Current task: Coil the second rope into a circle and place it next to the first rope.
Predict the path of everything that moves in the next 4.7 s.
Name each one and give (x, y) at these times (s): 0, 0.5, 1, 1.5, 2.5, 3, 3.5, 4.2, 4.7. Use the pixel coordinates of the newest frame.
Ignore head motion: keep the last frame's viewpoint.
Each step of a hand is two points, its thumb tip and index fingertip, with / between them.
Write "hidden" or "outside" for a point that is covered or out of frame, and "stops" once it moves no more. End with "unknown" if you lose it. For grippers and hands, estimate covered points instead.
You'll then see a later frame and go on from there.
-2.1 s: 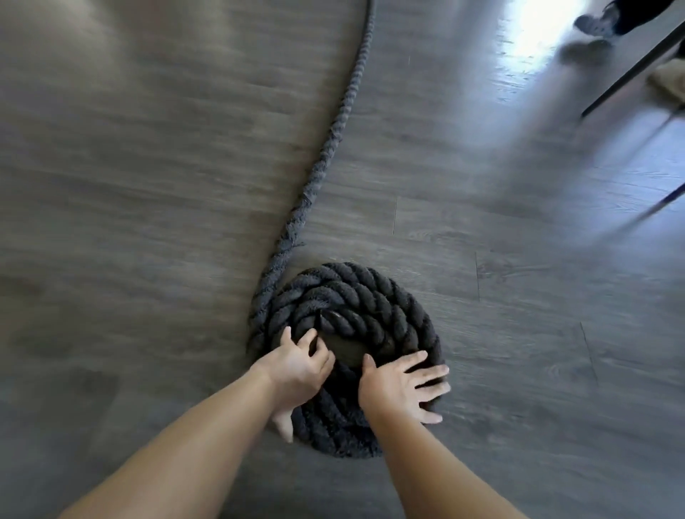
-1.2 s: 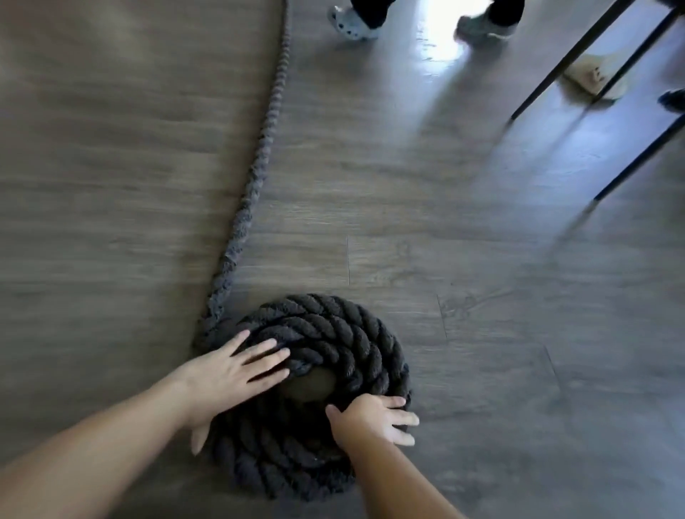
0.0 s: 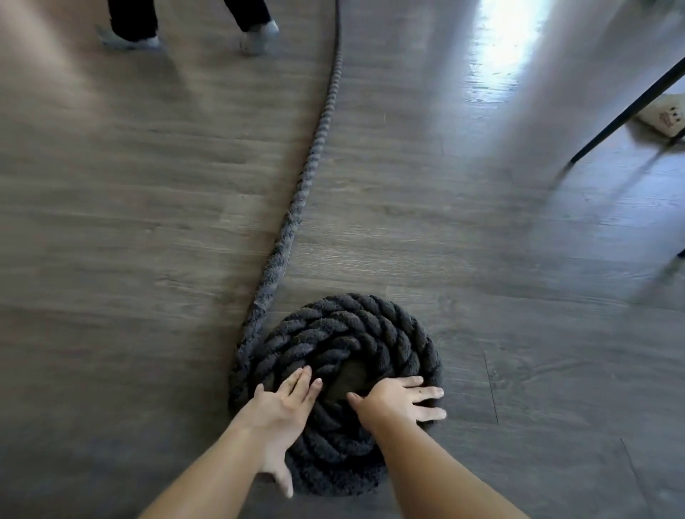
thick black rope: (338, 356) (341, 322) (343, 301) (341, 287) (338, 251) (343, 246) (335, 221) (339, 202) (336, 193)
left hand: (292, 485)/(317, 375) (352, 447)/(333, 343) (379, 415)/(346, 341) (295, 365)/(328, 291) (353, 340)/(343, 272) (270, 276)/(332, 227) (303, 274)/(315, 218) (273, 212)/(328, 185) (281, 221)/(327, 183)
right hand: (350, 391)/(427, 381) (362, 348)/(419, 313) (371, 318)/(407, 274) (372, 298)/(394, 252) (349, 272)/(392, 265) (348, 273)/(391, 255) (348, 242)/(383, 234) (338, 237)/(386, 217) (346, 223)/(385, 199)

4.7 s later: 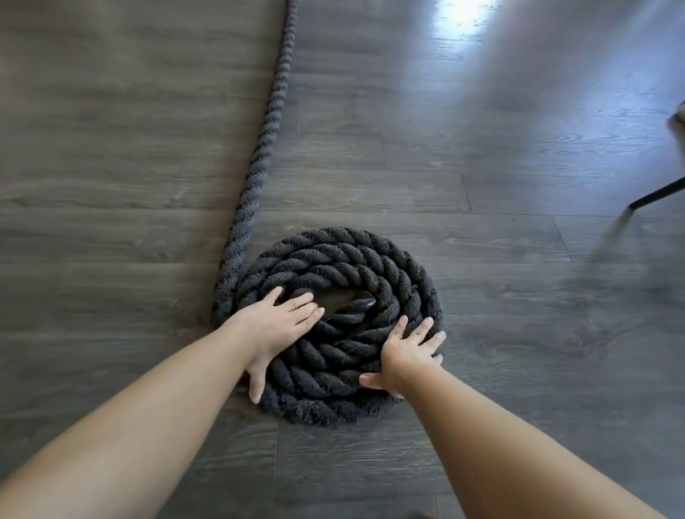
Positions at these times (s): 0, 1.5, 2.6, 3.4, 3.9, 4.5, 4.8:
thick black rope: (336, 322) (315, 202) (321, 167) (301, 144) (300, 129) (300, 116) (299, 110)
left hand: (256, 399)/(319, 304) (290, 315)/(328, 236) (311, 260)/(327, 193) (279, 223)/(291, 162) (278, 191)/(297, 144) (240, 166)/(286, 127) (250, 165)/(287, 123)
right hand: (357, 375)/(408, 316) (385, 249)/(371, 194) (334, 215)/(390, 204) (337, 180)/(366, 149) (304, 163)/(358, 158) (312, 150)/(359, 133) (317, 141)/(357, 121)

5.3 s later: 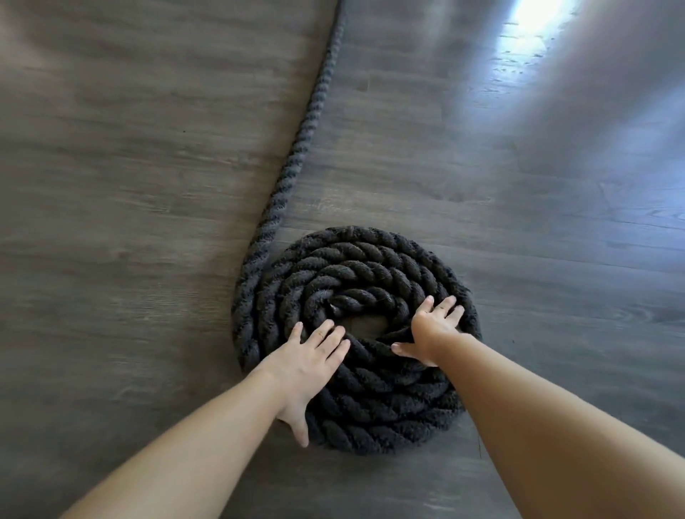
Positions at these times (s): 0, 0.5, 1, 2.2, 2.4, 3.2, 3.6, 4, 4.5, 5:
thick black rope: (354, 303) (363, 269) (369, 253) (367, 237) (372, 233) (367, 220) (361, 203) (356, 188) (359, 163) (357, 156)
left hand: (306, 440)/(346, 335) (368, 393)/(366, 302) (321, 352)/(358, 271) (304, 332)/(342, 253) (302, 332)/(340, 253) (274, 278)/(341, 223) (305, 283)/(341, 212) (334, 272)/(343, 197) (323, 231)/(359, 179) (294, 204)/(329, 154)
right hand: (391, 347)/(433, 298) (405, 300)/(426, 248) (408, 286)/(420, 234) (412, 250)/(434, 211) (405, 252)/(464, 259) (380, 251)/(453, 240) (382, 225)/(443, 199) (391, 202)/(443, 184) (360, 217)/(427, 212) (366, 208)/(426, 196)

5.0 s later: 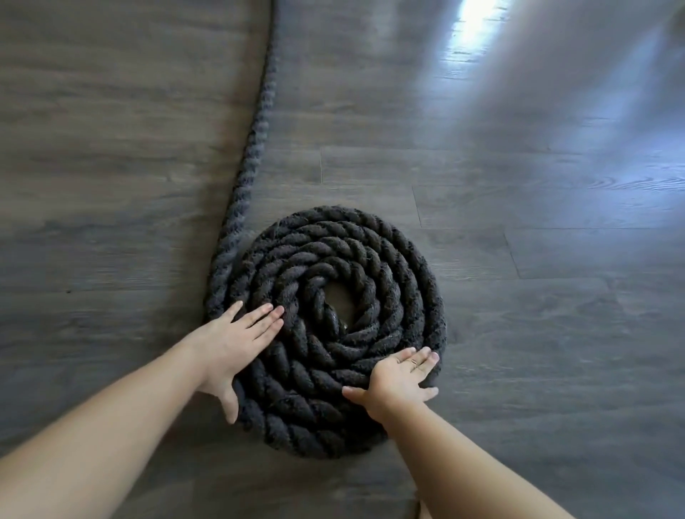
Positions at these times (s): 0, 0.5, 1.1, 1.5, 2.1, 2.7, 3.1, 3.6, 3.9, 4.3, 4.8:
thick black rope: (320, 310) (318, 282) (328, 235) (330, 225) (336, 211) (330, 198) (332, 188) (331, 177) (327, 164) (316, 136) (319, 126)
left hand: (240, 420)/(281, 314) (278, 395)/(284, 299) (357, 329)/(314, 262) (310, 306)/(327, 245) (262, 272)/(302, 204) (278, 267)/(293, 194) (291, 260)/(294, 189) (257, 209)/(300, 157) (248, 203)/(286, 150) (281, 188)/(284, 133) (278, 158)/(294, 116)
right hand: (342, 389)/(417, 351) (361, 344)/(416, 290) (391, 264)/(407, 208) (394, 255)/(404, 201) (398, 229)/(397, 176) (384, 201)/(418, 178) (338, 215)/(399, 203) (340, 209)/(396, 187) (346, 195)/(392, 166) (337, 161)/(379, 148) (325, 157)/(362, 133)

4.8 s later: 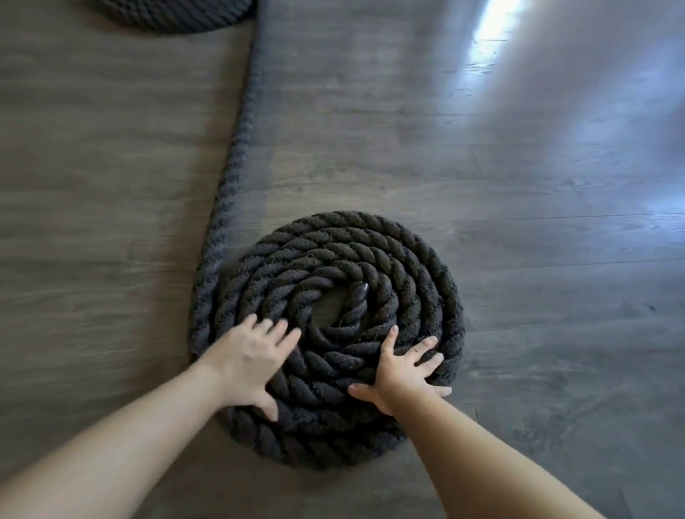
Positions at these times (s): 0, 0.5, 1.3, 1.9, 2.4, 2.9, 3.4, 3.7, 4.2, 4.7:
thick black rope: (336, 333) (332, 327) (328, 305) (328, 284) (330, 250) (332, 237) (330, 227) (331, 217) (330, 205) (326, 191)
left hand: (277, 420)/(298, 321) (229, 417)/(279, 309) (259, 405)/(278, 301) (295, 379)/(288, 284) (347, 335)/(304, 257) (333, 323)/(311, 249) (271, 309)/(294, 231) (287, 300)/(301, 224) (287, 264)/(306, 198) (258, 250)/(280, 182)
right hand: (347, 384)/(396, 325) (348, 377)/(395, 317) (358, 353)/(391, 288) (371, 319)/(385, 255) (386, 273)/(377, 215) (390, 247)/(372, 195) (386, 226)/(371, 178) (377, 212)/(403, 186) (349, 224)/(396, 192) (355, 204)/(390, 168)

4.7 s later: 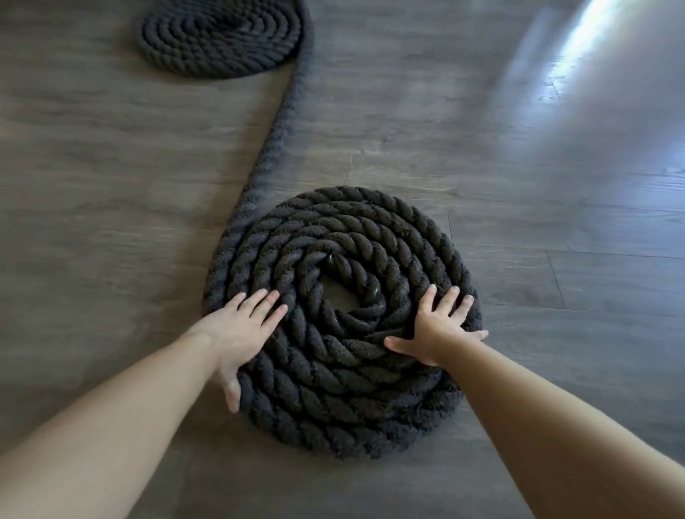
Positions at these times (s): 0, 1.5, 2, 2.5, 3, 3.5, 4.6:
thick black rope: (342, 319) (347, 239) (348, 220) (355, 186) (367, 164) (366, 162) (366, 148)
left hand: (238, 407)/(284, 301) (258, 299)/(284, 227) (286, 292)/(289, 221) (344, 261)/(314, 203) (377, 239)/(333, 193) (298, 215)/(319, 160) (298, 186)/(329, 143)
right hand: (380, 341)/(434, 287) (360, 296)/(414, 255) (378, 272)/(415, 224) (409, 219)/(415, 172) (385, 183)/(436, 167) (381, 186)/(434, 166) (394, 171)/(418, 138)

